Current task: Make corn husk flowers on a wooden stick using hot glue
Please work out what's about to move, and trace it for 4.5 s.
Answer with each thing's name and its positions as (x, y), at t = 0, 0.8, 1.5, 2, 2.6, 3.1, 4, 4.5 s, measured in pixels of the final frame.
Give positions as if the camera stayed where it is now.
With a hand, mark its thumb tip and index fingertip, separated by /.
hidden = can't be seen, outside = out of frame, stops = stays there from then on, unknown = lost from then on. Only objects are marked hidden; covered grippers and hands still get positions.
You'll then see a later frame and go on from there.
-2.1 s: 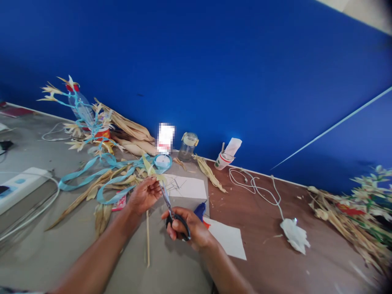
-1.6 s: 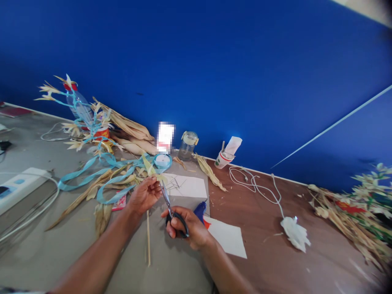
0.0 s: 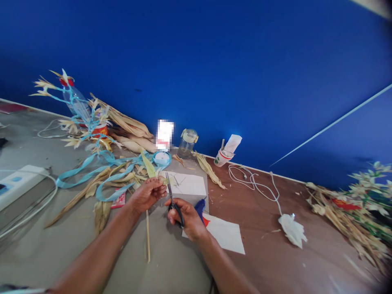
black-handled scissors: (172, 203) (171, 203) (171, 204) (189, 191) (183, 181) (183, 182) (170, 196) (168, 197)
small pale corn husk piece: (164, 178) (163, 177) (163, 177) (165, 180) (168, 183) (171, 186) (164, 182) (163, 182)
left hand: (164, 182)/(156, 188) (163, 177)/(159, 181) (163, 176)/(158, 181) (164, 177)/(162, 181) (166, 177)/(165, 179) (172, 184)/(171, 184) (165, 179)/(163, 180) (165, 178)/(163, 181)
right hand: (171, 210)/(167, 206) (166, 211)/(166, 206) (167, 211)/(166, 205) (192, 196)/(183, 188) (173, 190)/(179, 179) (174, 187)/(181, 177) (164, 201)/(164, 193) (162, 202)/(163, 196)

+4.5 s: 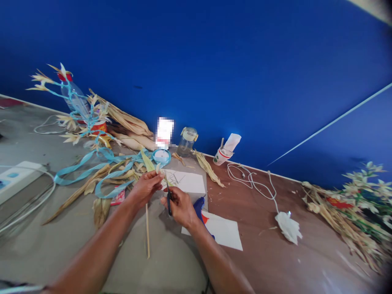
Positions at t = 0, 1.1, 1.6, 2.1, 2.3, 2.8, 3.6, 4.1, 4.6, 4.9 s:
black-handled scissors: (168, 194) (167, 195) (167, 195) (185, 182) (186, 181) (185, 182) (188, 180) (188, 180) (187, 180) (178, 187)
small pale corn husk piece: (163, 180) (162, 180) (162, 180) (169, 184) (175, 188) (172, 186) (173, 186) (174, 186) (176, 187) (171, 179)
left hand: (165, 175)/(163, 178) (164, 175)/(160, 179) (164, 174)/(160, 177) (171, 179)/(168, 181) (176, 183)/(172, 186) (173, 181)/(170, 183) (174, 182)/(171, 185) (174, 182)/(172, 186) (178, 186)/(174, 190) (171, 179)/(170, 182)
right hand: (163, 200)/(163, 193) (163, 200)/(162, 197) (163, 199)/(162, 194) (173, 187)/(181, 176) (175, 186)/(183, 176) (176, 186)/(182, 177) (179, 184)/(186, 175) (180, 184)/(186, 175) (180, 182)/(187, 174) (172, 187)/(176, 179)

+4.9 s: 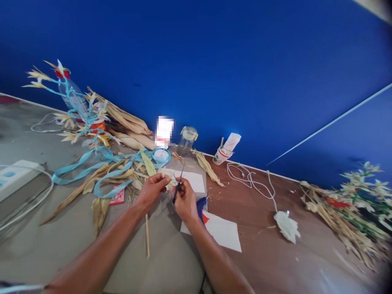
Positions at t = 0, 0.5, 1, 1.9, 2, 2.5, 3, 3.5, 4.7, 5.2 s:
black-handled scissors: (178, 186) (166, 191) (166, 191) (167, 191) (167, 191) (173, 189) (165, 197) (169, 195) stops
right hand: (172, 187)/(176, 178) (166, 196)/(165, 187) (165, 195)/(164, 188) (165, 194)/(164, 190) (166, 194)/(164, 190) (169, 190)/(173, 185) (172, 189)/(173, 192) (176, 181)/(173, 179) (178, 173)/(176, 176) (176, 174)/(174, 175)

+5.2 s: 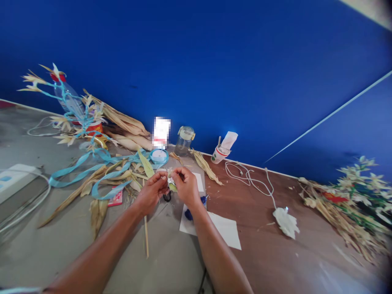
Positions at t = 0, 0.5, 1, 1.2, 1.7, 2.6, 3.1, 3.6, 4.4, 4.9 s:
blue hot glue gun: (191, 213) (191, 213) (191, 213) (191, 213) (191, 213) (191, 213) (191, 213) (196, 209) (204, 207) (183, 196)
small pale corn husk piece: (170, 176) (170, 175) (170, 175) (169, 175) (169, 176) (168, 175) (169, 175) (160, 173) stops
right hand: (173, 173)/(172, 175) (174, 173)/(172, 175) (174, 173)/(174, 173) (174, 174)/(175, 174) (172, 176)/(173, 176) (170, 177)/(171, 183) (172, 177)/(172, 176) (196, 217)/(202, 207) (205, 219)/(205, 208) (178, 209)/(179, 199)

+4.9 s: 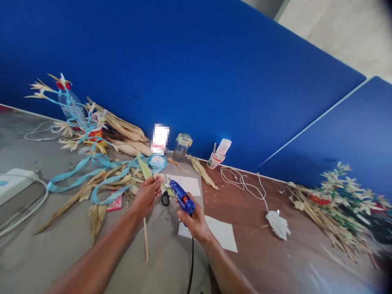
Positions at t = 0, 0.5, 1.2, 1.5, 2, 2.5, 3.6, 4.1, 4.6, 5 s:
blue hot glue gun: (183, 198) (180, 202) (178, 202) (178, 202) stops
right hand: (178, 211)/(178, 202) (175, 214)/(176, 210) (174, 212)/(176, 212) (173, 213)/(177, 212) (173, 215)/(178, 214) stops

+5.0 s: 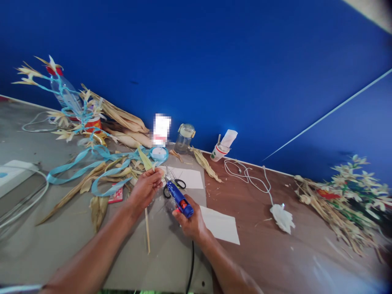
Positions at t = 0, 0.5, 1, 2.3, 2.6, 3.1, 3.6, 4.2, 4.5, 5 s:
blue hot glue gun: (179, 199) (179, 199) (181, 195) (186, 211) stops
small pale corn husk piece: (162, 171) (162, 171) (162, 171) (166, 174) (169, 174) (169, 175) (177, 172) (171, 172) stops
left hand: (165, 172)/(160, 177) (164, 171)/(160, 174) (163, 171)/(159, 174) (169, 174)/(165, 177) (170, 176)/(167, 179) (171, 177)/(169, 181) (167, 173)/(174, 172) (170, 175)/(167, 175) stops
right hand: (174, 210)/(180, 210) (174, 210)/(181, 211) (180, 206)/(184, 197) (180, 166)/(175, 162) (174, 175)/(175, 179) (171, 179)/(174, 183) (181, 169)/(181, 172) (177, 168)/(175, 171) stops

